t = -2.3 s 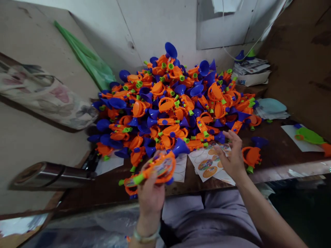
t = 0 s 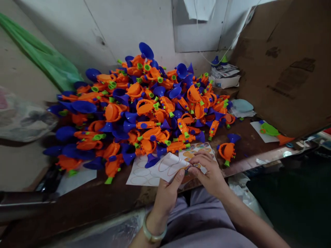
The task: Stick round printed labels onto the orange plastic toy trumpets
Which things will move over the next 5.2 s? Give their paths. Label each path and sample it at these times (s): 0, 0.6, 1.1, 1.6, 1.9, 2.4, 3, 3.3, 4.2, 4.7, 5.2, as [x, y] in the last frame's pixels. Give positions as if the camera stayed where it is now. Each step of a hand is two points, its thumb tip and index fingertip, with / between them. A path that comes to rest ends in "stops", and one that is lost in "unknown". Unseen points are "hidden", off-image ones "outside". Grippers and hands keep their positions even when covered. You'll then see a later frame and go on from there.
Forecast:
orange toy trumpet with blue bell: [227, 151] [227, 151] [227, 151] [227, 151] [227, 151] [227, 151] [227, 151] [227, 151] [186, 168] [181, 167] [181, 165]
white sheet of oval printed labels: [175, 170] [171, 165] [173, 167] [170, 167] [169, 167] [185, 156] [186, 158] [191, 159] [195, 162] stops
left hand: [184, 170]/[183, 164] [169, 158]/[170, 155] [169, 160]/[174, 158] [167, 160]/[167, 154] [173, 163]/[167, 155] [181, 156]/[179, 152] [187, 157]/[185, 153] [185, 160]/[177, 150] [185, 169]/[180, 154] [184, 182]/[171, 156] [181, 172]/[170, 157]
right hand: [188, 166]/[188, 167] [193, 175]/[190, 169] [190, 170]/[185, 174] [193, 167]/[197, 153] [191, 167]/[199, 154] [195, 209]/[197, 214] [200, 174]/[196, 172] [231, 146]/[245, 137] [206, 146]/[232, 116] [189, 164]/[216, 136] [187, 165]/[213, 134]

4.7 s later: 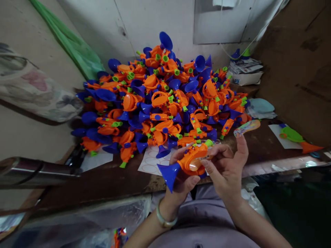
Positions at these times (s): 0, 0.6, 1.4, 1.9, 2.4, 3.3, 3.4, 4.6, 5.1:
orange toy trumpet with blue bell: [192, 161] [192, 160] [192, 159] [190, 159] [187, 158] [188, 158] [188, 159] [185, 162] [184, 161]
left hand: [197, 176]/[183, 150] [194, 166]/[182, 151] [192, 166]/[181, 149] unknown
right hand: [202, 159]/[235, 133] [200, 160]/[232, 132] [200, 160]/[230, 133] [203, 154]/[230, 133] [201, 148]/[233, 127] [201, 153]/[205, 153] [196, 154]/[202, 154] [195, 158]/[198, 158] [195, 153]/[199, 145]

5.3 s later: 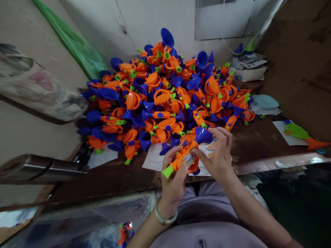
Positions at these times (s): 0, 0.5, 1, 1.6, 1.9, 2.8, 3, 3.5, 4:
orange toy trumpet with blue bell: [186, 157] [109, 180] [108, 178] stops
white sheet of oval printed labels: [205, 157] [205, 157] [208, 159] [212, 159] [212, 161] [185, 182] [185, 180] [187, 179] [179, 183]
left hand: [186, 164]/[178, 150] [111, 181]/[100, 185] [193, 171]/[196, 159] [204, 168]/[208, 149] [205, 167]/[205, 148] [199, 164]/[194, 157] [189, 155]/[183, 148] [191, 161]/[191, 154] [181, 161]/[186, 156]
right hand: [199, 144]/[210, 130] [213, 160]/[219, 145] [212, 160]/[219, 142] [215, 151]/[214, 141] [214, 153]/[213, 148] [205, 174]/[195, 178] [199, 193]/[192, 201] [202, 168]/[204, 151] [200, 178]/[192, 180]

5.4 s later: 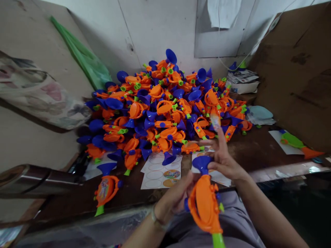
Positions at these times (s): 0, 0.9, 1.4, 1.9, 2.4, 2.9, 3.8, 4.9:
orange toy trumpet with blue bell: [205, 203] [187, 171] [187, 170] [185, 168] [185, 168] [202, 148] [190, 171] [188, 169]
left hand: [191, 173]/[207, 181] [192, 182]/[181, 163] [192, 177]/[180, 165] [188, 174]/[179, 165] unknown
right hand: [206, 163]/[219, 126] [197, 165]/[215, 139] [197, 165]/[214, 139] [196, 164]/[213, 138] [195, 161]/[215, 140] [206, 154]/[230, 135] [196, 164]/[203, 164] [196, 163]/[201, 165]

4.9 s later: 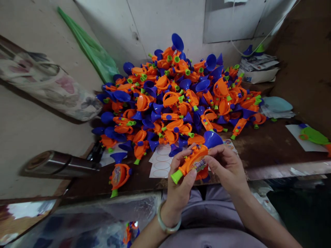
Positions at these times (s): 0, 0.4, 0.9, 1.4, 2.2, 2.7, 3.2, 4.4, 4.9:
orange toy trumpet with blue bell: [119, 176] [119, 176] [119, 176] [119, 176] [119, 176] [121, 183] hidden hidden hidden
orange toy trumpet with blue bell: [194, 161] [193, 161] [122, 180] [127, 188] [129, 197] [137, 180] hidden hidden hidden
white sheet of oval printed labels: [164, 167] [164, 167] [164, 167] [169, 173] [172, 173] [175, 174] [174, 174] [177, 188] [175, 185]
left hand: [194, 169]/[189, 155] [194, 170]/[188, 155] [115, 175]/[114, 175] [122, 186]/[120, 188] [121, 192]/[120, 193] [132, 167]/[130, 172] unknown
right hand: [203, 156]/[208, 158] [203, 156]/[203, 158] [193, 170]/[187, 166] [185, 186]/[175, 182] [195, 170]/[191, 165] [194, 176]/[191, 165] [194, 171]/[190, 164] [209, 181]/[207, 178] [200, 179]/[198, 165]

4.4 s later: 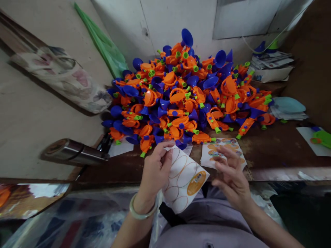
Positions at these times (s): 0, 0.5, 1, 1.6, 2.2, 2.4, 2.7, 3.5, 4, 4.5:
orange toy trumpet with blue bell: [213, 121] [213, 121] [213, 121] [213, 121] [229, 116] [212, 143] [194, 156] stops
white sheet of oval printed labels: [182, 179] [181, 176] [169, 175] [171, 172] [172, 151] [166, 152] stops
left hand: [174, 153]/[175, 148] [177, 155]/[178, 151] [178, 158]/[181, 160] [191, 194]/[188, 167] [186, 164]/[190, 159] [195, 165]/[197, 149] [194, 161]/[187, 139] [200, 168]/[189, 144] [193, 164]/[183, 142] [193, 166]/[186, 146]
right hand: [213, 177]/[211, 173] [204, 175]/[202, 160] [214, 183]/[209, 178] unknown

